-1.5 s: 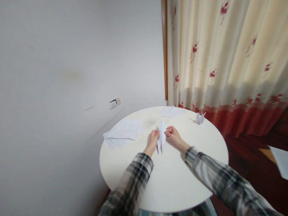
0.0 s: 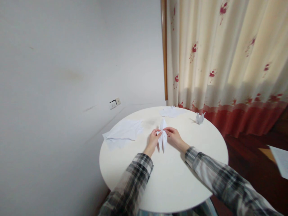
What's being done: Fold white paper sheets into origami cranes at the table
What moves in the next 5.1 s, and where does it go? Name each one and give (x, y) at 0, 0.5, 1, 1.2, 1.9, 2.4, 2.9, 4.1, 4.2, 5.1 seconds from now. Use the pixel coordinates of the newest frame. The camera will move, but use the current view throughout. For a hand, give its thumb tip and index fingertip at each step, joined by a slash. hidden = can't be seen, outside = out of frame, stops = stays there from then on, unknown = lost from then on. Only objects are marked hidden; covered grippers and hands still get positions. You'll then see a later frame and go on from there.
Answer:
left hand: (163, 132)/(160, 131) (164, 133)/(160, 131) (164, 137)/(161, 130) (163, 135)/(161, 130) (165, 137)/(161, 130) (164, 136)/(159, 129) (158, 133)/(160, 128) (162, 130)/(162, 132) (162, 130)/(162, 132) (165, 133)/(159, 125)

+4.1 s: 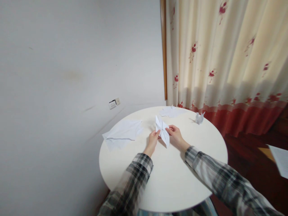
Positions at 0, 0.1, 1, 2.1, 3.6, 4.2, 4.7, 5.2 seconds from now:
left hand: (161, 130)/(162, 132) (162, 130)/(162, 132) (165, 133)/(159, 125) (165, 135)/(162, 127) (164, 136)/(162, 127) (163, 136)/(162, 127) (159, 131)/(161, 128) (158, 131)/(158, 127)

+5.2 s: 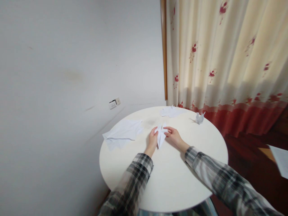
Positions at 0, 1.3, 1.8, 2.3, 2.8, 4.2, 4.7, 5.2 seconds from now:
partly folded white paper crane: (161, 134) (163, 130) (163, 131) (164, 131) (163, 128) (160, 128) stops
left hand: (159, 132)/(158, 127) (161, 133)/(160, 128) (162, 135)/(160, 126) (162, 138)/(158, 125) (161, 134)/(160, 129) (157, 131)/(157, 126) (157, 134)/(155, 127) (161, 133)/(158, 128)

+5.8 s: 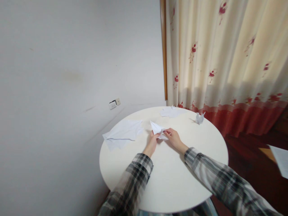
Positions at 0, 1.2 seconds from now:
right hand: (164, 132)/(163, 133) (170, 130)/(167, 129)

